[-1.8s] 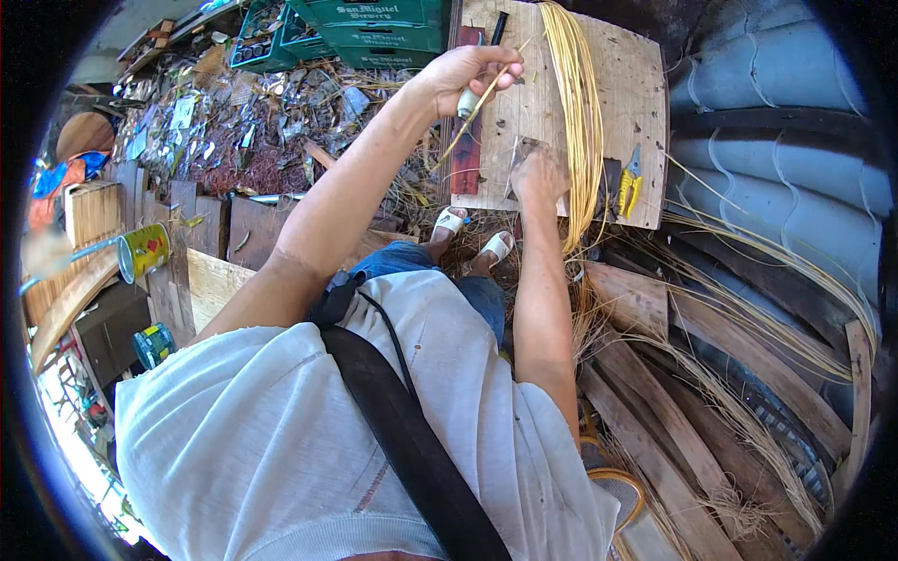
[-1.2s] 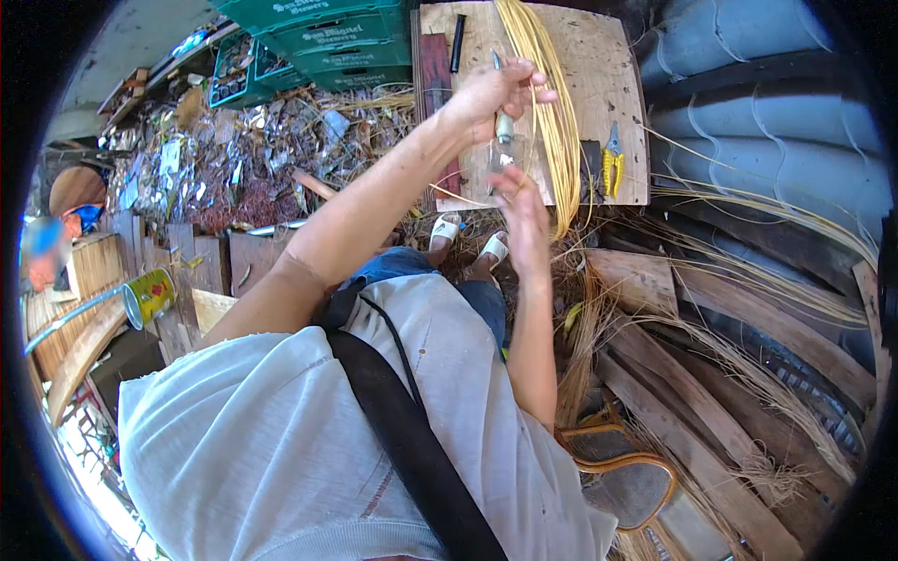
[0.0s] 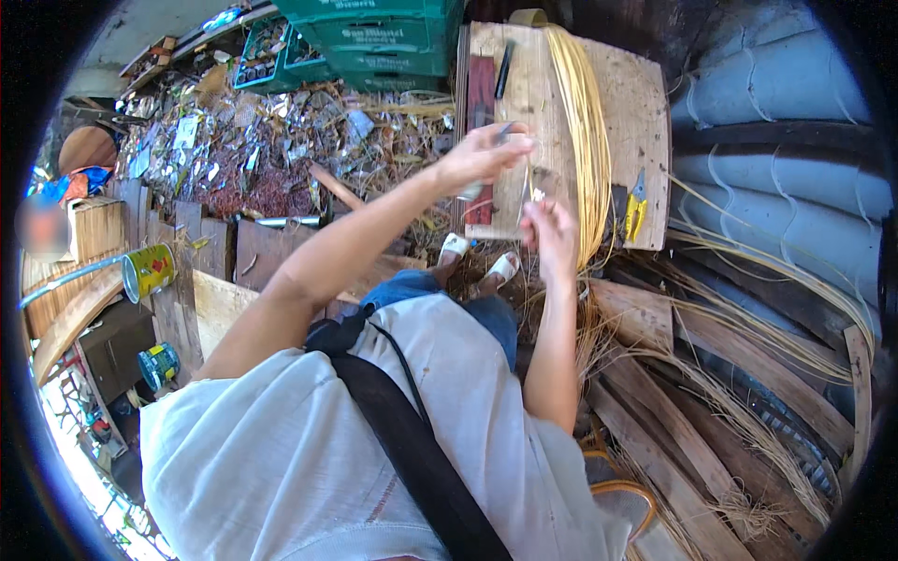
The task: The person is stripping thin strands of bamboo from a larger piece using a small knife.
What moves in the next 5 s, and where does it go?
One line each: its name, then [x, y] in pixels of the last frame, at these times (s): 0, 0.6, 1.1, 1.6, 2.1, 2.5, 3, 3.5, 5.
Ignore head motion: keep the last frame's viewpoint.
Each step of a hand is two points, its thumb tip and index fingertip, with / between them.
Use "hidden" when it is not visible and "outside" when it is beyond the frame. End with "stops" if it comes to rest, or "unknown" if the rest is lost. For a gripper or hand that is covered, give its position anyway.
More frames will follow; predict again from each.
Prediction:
small knife with pale handle: [484, 165] [538, 87] [545, 145] [520, 124] [506, 171] [283, 165] [523, 187] [520, 196] [527, 190]
thin bamboo strand: [528, 175] [553, 146] [590, 161] [623, 116] [533, 141] [539, 158] [546, 165] [541, 172] [516, 271]
left hand: [526, 139]/[532, 143] [557, 99]/[536, 106] [580, 124]/[565, 134] [557, 123]/[536, 133] [515, 185]/[503, 176] [303, 170]/[292, 157] [524, 193]/[511, 190] [519, 203]/[510, 194] [522, 200]/[513, 192]
right hand: [532, 206]/[530, 210] [547, 190]/[549, 194] [578, 213]/[581, 212] [586, 174]/[592, 173] [541, 188]/[542, 195] [536, 212]/[537, 218] [529, 220]/[532, 225] [531, 220]/[529, 224] [486, 390]/[490, 382]

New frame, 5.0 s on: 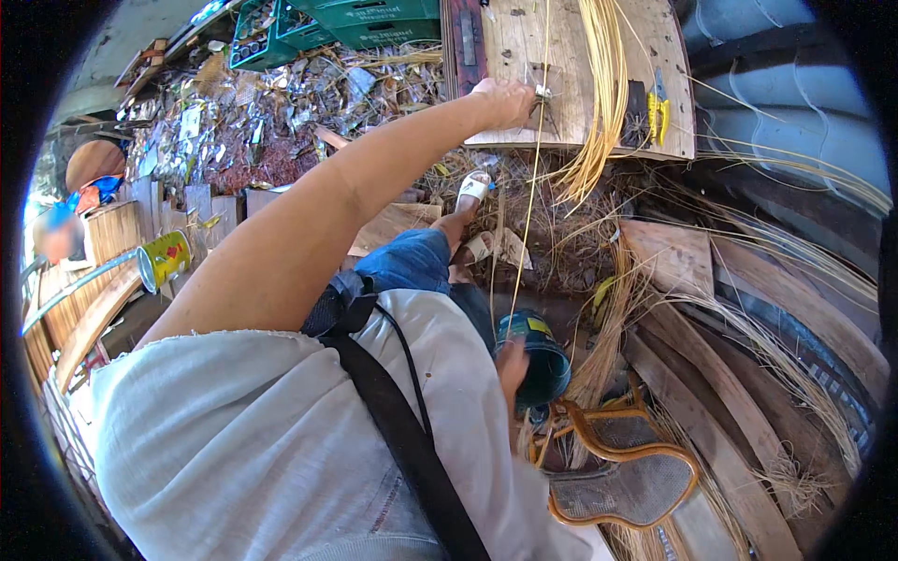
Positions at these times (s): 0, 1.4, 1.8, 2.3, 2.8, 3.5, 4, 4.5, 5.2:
small knife with pale handle: [530, 97] [529, 98] [526, 94] [534, 97] [537, 99] [515, 120] [542, 258] [565, 180] [568, 66]
thin bamboo strand: [532, 196] [538, 149] [527, 186] [542, 134] [593, 181] [732, 379] [811, 428] hidden hidden
left hand: [525, 107]/[516, 102] [524, 109]/[516, 106] [524, 108]/[515, 103] [530, 107]/[519, 103] [538, 109]/[528, 107] [528, 174]/[482, 172] [548, 283]/[549, 282] [565, 194]/[557, 193] [591, 72]/[578, 81]
right hand: [508, 335]/[513, 326] [532, 205]/[540, 199] [517, 295]/[516, 285] [539, 167]/[541, 162] [516, 428]/[515, 421] [783, 437]/[789, 432] unknown

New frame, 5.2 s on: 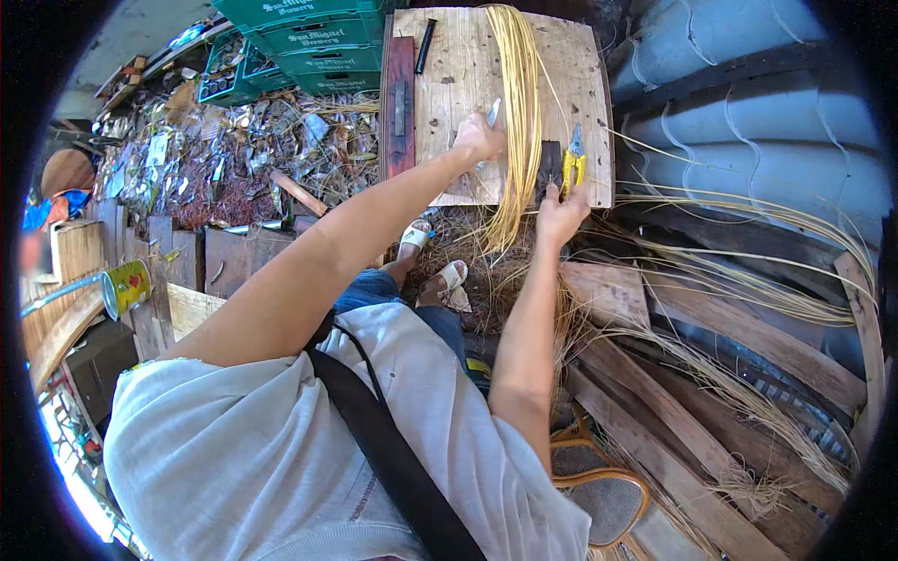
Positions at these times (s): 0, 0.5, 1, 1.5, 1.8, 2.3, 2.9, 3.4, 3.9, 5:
small knife with pale handle: [488, 126] [533, 156] [526, 153] [482, 98] [475, 116] [477, 122] [407, 45] [397, 103] [429, 114] [453, 109]
thin bamboo strand: hidden hidden hidden hidden hidden hidden [434, 19] [418, 109] [461, 118] [464, 132]
left hand: [509, 131]/[498, 140] [552, 165]/[544, 171] [545, 160]/[542, 165] [505, 112]/[496, 118] [486, 123]/[478, 131] [506, 121]/[502, 124] [438, 25]/[447, 26] [425, 96]/[430, 96] [457, 107]/[460, 109] [473, 121]/[452, 118]
right hand: [561, 186]/[578, 187] [541, 212]/[542, 217] [523, 211]/[532, 202] [544, 228]/[548, 223] [524, 202]/[543, 191] [500, 195]/[508, 200] [538, 215]/[545, 214] [460, 166]/[473, 168] [515, 285]/[523, 287] [467, 158]/[468, 164]

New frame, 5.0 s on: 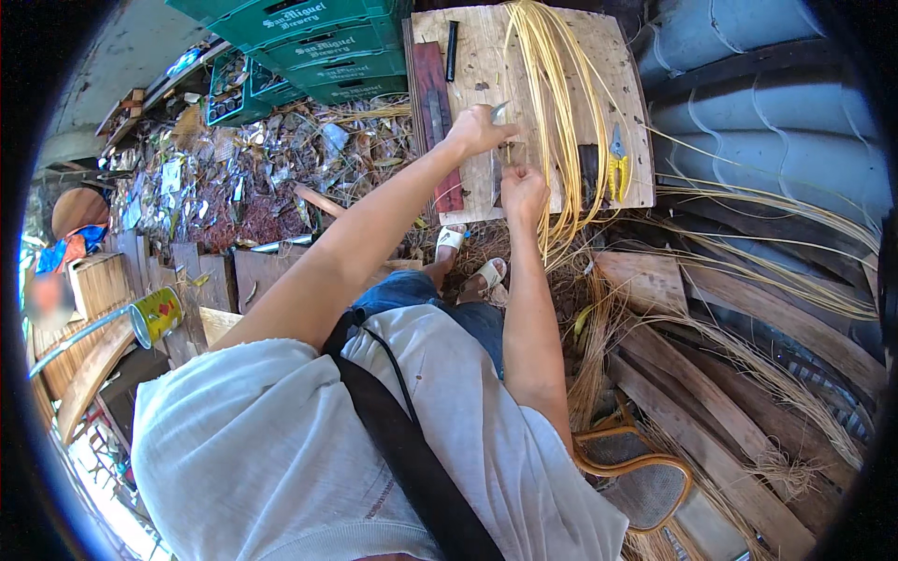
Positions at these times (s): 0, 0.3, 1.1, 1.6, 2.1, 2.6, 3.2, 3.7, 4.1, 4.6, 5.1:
small knife with pale handle: [492, 116] [497, 93] [492, 177] [493, 173] [496, 168] stops
thin bamboo strand: [507, 140] [508, 163] [495, 126] [507, 128] [502, 247] [512, 147] [506, 201] [508, 194] [502, 247] [510, 170] [499, 250]
left hand: [515, 129]/[491, 125] [508, 103]/[494, 105] [491, 185]/[479, 183] [495, 180]/[482, 175] [488, 177]/[483, 171] [500, 183]/[489, 173] stops
right hand: [512, 167]/[513, 174] [515, 200]/[511, 205] [505, 195]/[508, 203] [510, 195]/[513, 204] [497, 370]/[502, 369] [506, 206]/[502, 212] [502, 251]/[499, 250] [508, 241]/[512, 228] [497, 356]/[494, 357] [506, 209]/[503, 211] [488, 392]/[494, 384]

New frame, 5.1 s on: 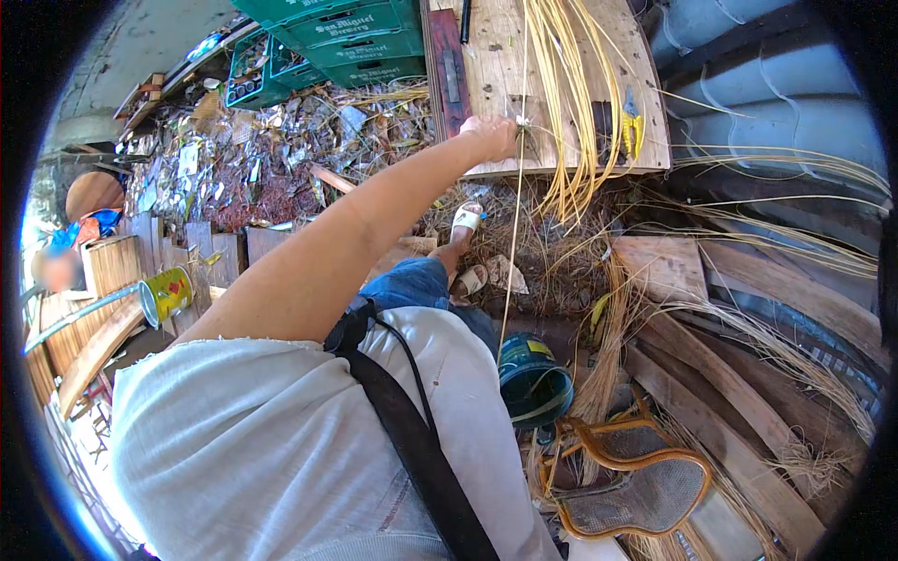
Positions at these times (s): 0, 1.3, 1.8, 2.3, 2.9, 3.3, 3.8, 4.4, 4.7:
small knife with pale handle: [512, 126] [467, 113] [782, 292] [736, 189] [873, 250] [541, 183] [532, 64] [489, 40] [461, 27]
thin bamboo strand: [515, 224] [501, 495] [824, 421] [859, 412] [864, 323] [775, 249] stops
thin bamboo strand: hidden hidden hidden hidden hidden hidden hidden outside [452, 52]
left hand: [510, 139]/[500, 134] [488, 124]/[476, 121] [753, 404]/[810, 317] [747, 231]/[733, 227] [869, 288]/[859, 266] [550, 190]/[543, 199] [542, 79]/[535, 89] outside [486, 12]/[491, 21]
right hand: [501, 369]/[508, 363] [563, 498]/[558, 502] unknown

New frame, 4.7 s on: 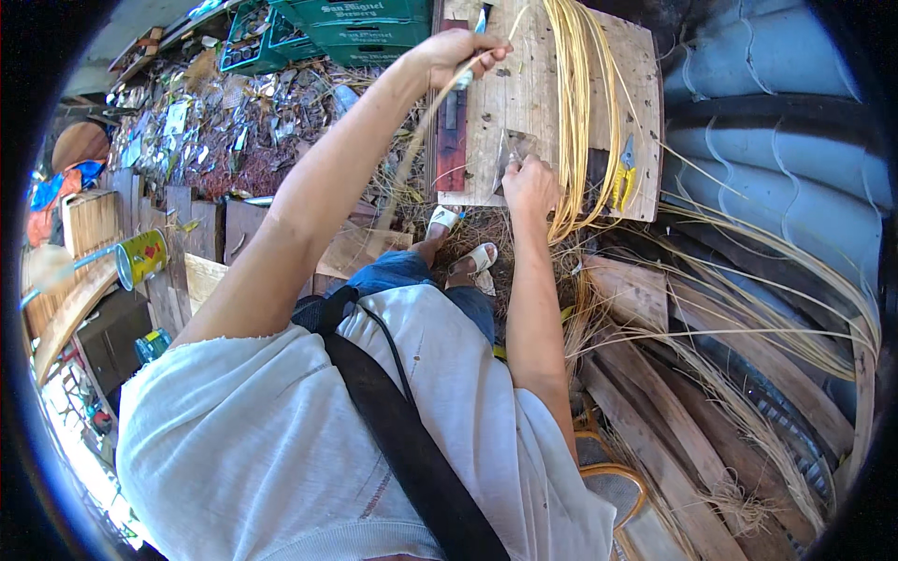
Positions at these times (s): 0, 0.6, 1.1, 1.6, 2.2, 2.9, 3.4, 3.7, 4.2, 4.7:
small knife with pale handle: [471, 50] [504, 96] [504, 40] [486, 147] [496, 165] [500, 155] [506, 154] [503, 154] [500, 151] [501, 161]
thin bamboo strand: [456, 77] [523, 125] [526, 116] [518, 78] [514, 100] [496, 232] [499, 236] [496, 227] [497, 235] [496, 238]
left hand: [502, 39]/[505, 48] [532, 88]/[534, 94] [528, 32]/[528, 35] [498, 150]/[481, 147] [495, 175]/[487, 163] [493, 164]/[488, 153] stops
right hand: [517, 162]/[524, 166] [608, 323]/[612, 319] [527, 180]/[521, 182] [519, 173]/[520, 181] [507, 185]/[509, 194] [482, 288]/[502, 270] [472, 362]/[472, 358] [477, 366]/[490, 355] [488, 287]/[486, 289] [479, 326]/[475, 333]

